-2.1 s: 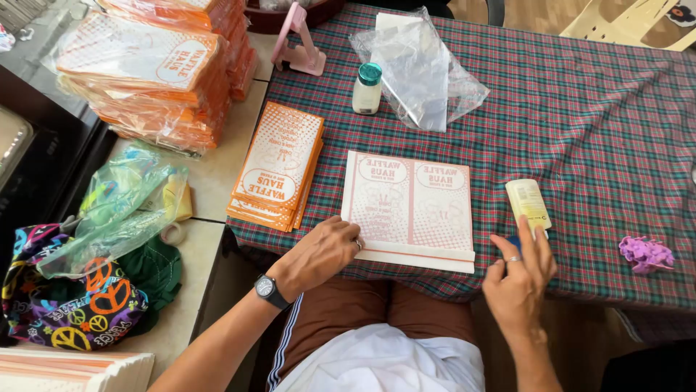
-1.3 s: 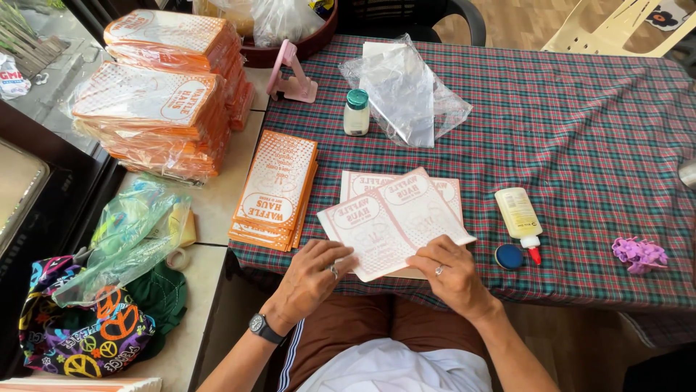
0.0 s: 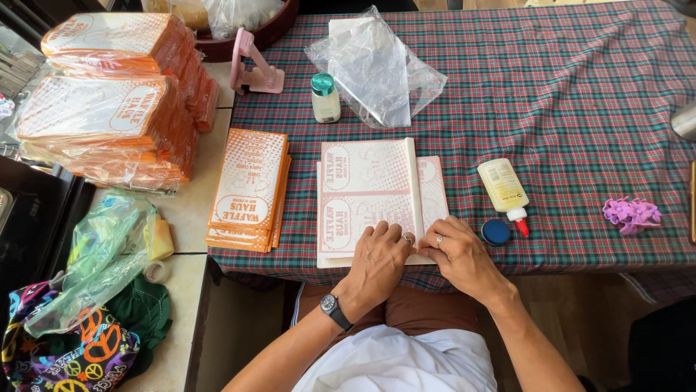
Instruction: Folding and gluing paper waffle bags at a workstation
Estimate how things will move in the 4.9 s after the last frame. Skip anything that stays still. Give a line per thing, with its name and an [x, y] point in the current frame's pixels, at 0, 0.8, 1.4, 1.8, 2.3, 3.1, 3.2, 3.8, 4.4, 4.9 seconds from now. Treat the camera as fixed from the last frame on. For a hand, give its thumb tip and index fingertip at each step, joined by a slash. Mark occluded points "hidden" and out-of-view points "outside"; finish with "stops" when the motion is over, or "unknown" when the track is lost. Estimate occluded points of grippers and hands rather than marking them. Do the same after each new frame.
left hand: [412, 250]/[407, 243] [409, 245]/[402, 242] [410, 244]/[404, 241] [410, 237]/[405, 233] [409, 242]/[405, 231] [337, 250]/[320, 249] [338, 249]/[319, 249] [333, 246]/[318, 251] [329, 266]/[334, 257] [331, 275]/[350, 253]
right hand: [418, 248]/[423, 251] [425, 247]/[429, 250] [426, 246]/[430, 249] [425, 247]/[429, 242] [436, 259]/[417, 257] [399, 274]/[396, 251] [399, 274]/[396, 251] [404, 265]/[391, 248] [411, 269]/[390, 253] [411, 267]/[391, 253]

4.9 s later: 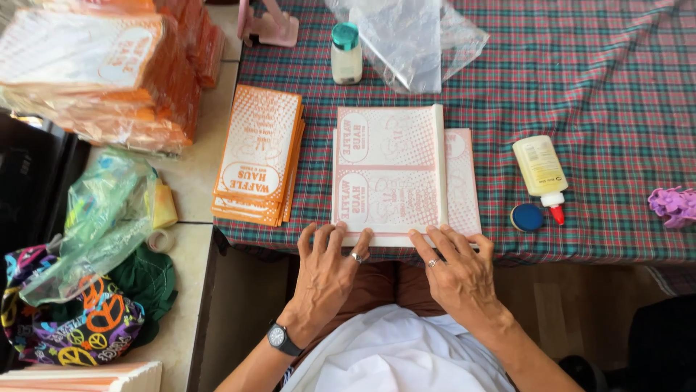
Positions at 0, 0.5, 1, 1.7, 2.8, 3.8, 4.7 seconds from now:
round blue lid: [527, 217] [532, 216] [424, 223] [362, 230] [318, 231] [414, 245] [483, 235]
left hand: [346, 254]/[367, 231] [517, 236]/[520, 209] [431, 239]/[435, 238] [375, 250]/[378, 229] [330, 235]/[332, 216] [411, 261]/[395, 228] [393, 257]/[374, 233]
right hand: [432, 250]/[412, 234] [431, 256]/[420, 245] [438, 260]/[425, 249] [445, 257]/[414, 235] [471, 257]/[440, 226] [415, 258]/[415, 232] [468, 227]/[477, 219]

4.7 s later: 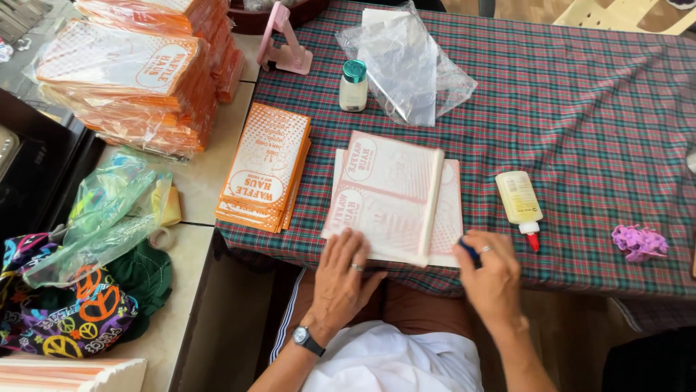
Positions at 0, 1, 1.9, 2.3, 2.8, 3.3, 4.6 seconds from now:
printed paper waffle bag: [385, 198] [386, 197] [373, 276] [376, 280] [376, 287] [383, 294] [388, 290]
round blue lid: [469, 252] [469, 150] [460, 146] stops
left hand: [385, 270]/[369, 246] [412, 270]/[415, 261] [411, 260]/[418, 230] [410, 262]/[415, 251] [396, 250]/[351, 262] [398, 266]/[396, 260] [401, 255]/[397, 251]
right hand: [455, 246]/[464, 239] [453, 156]/[469, 139] [424, 270]/[423, 262] [423, 277]/[421, 264] [433, 313]/[433, 307] [449, 307]/[446, 303] [444, 289]/[451, 276]

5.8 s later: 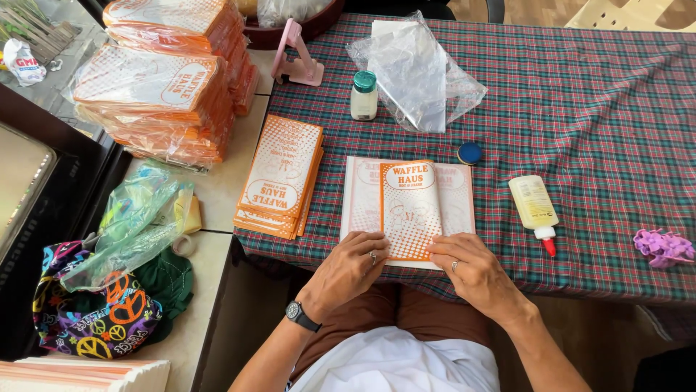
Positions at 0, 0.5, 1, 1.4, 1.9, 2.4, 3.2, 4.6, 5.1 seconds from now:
printed paper waffle bag: [412, 210] [411, 212] [414, 210] [413, 210] [413, 210] [415, 211] [413, 211] [413, 239] [313, 169]
round blue lid: [470, 154] [470, 154] [470, 154] [437, 212] [493, 245] [444, 186] [473, 211] [509, 240] [507, 238]
left hand: [388, 259]/[390, 255] [386, 246]/[383, 253] [389, 250]/[385, 246] [391, 250]/[393, 247] [387, 250]/[389, 243] [393, 254]/[385, 260] [381, 251]/[390, 206] [399, 280]/[411, 270] [283, 132]/[281, 123]
right hand: [438, 259]/[429, 257] [436, 262]/[429, 261] [461, 172]/[465, 166] [427, 217]/[432, 210] [480, 248]/[489, 236] [429, 189]/[440, 179] [459, 214]/[468, 203] [499, 241]/[509, 230] [495, 241]/[512, 227]

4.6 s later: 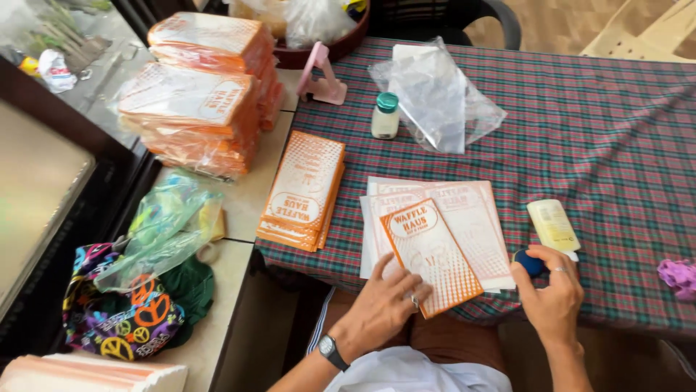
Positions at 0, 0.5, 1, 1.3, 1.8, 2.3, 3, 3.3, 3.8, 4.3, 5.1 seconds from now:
printed paper waffle bag: [431, 257] [334, 184] [303, 176] stops
stack of unfolded printed sheets: [462, 226] [462, 226] [462, 226] [451, 228] [453, 222] [448, 223] [444, 222] [442, 225] [451, 232] [456, 215] [456, 229]
left hand: [418, 297]/[429, 287] [311, 148]/[310, 139] [345, 178]/[330, 161] [402, 315]/[371, 250] [377, 286]/[357, 232] [374, 281]/[362, 237] [363, 282]/[361, 237] [381, 243]/[357, 223] [384, 243]/[387, 231] [381, 238]/[373, 225] [399, 246]/[386, 242]
right hand: [519, 263]/[529, 252] [514, 262]/[531, 249] [519, 259]/[530, 248] [510, 282]/[508, 264] [499, 286]/[498, 269] [481, 296]/[493, 273] [478, 297]/[492, 275] [482, 279]/[498, 258] [479, 278]/[490, 256] [477, 262]/[495, 248] [472, 265]/[492, 247]

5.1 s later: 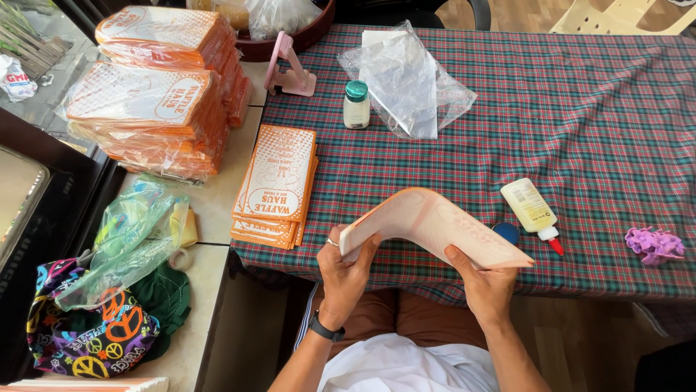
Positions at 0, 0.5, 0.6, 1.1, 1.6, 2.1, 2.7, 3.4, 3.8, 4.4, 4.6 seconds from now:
stack of unfolded printed sheets: [422, 218] [426, 221] [426, 221] [426, 221] [424, 221] [423, 221] [423, 223] [422, 210] [409, 221] stops
left hand: [376, 237]/[363, 233] [379, 230]/[369, 232] [380, 231]/[369, 231] [380, 234]/[369, 244] [379, 233]/[371, 244] [379, 232]/[363, 222] [374, 234]/[368, 241] [372, 226]/[358, 239] [376, 232]/[347, 216] [397, 272]/[390, 271] [396, 273]/[388, 270]
right hand: [450, 250]/[469, 230] [448, 246]/[460, 229] [444, 246]/[460, 227] [441, 245]/[455, 232] [441, 244]/[453, 231] [441, 243]/[454, 230] [441, 244]/[453, 230] [468, 241]/[478, 238] [457, 250]/[468, 230] stops

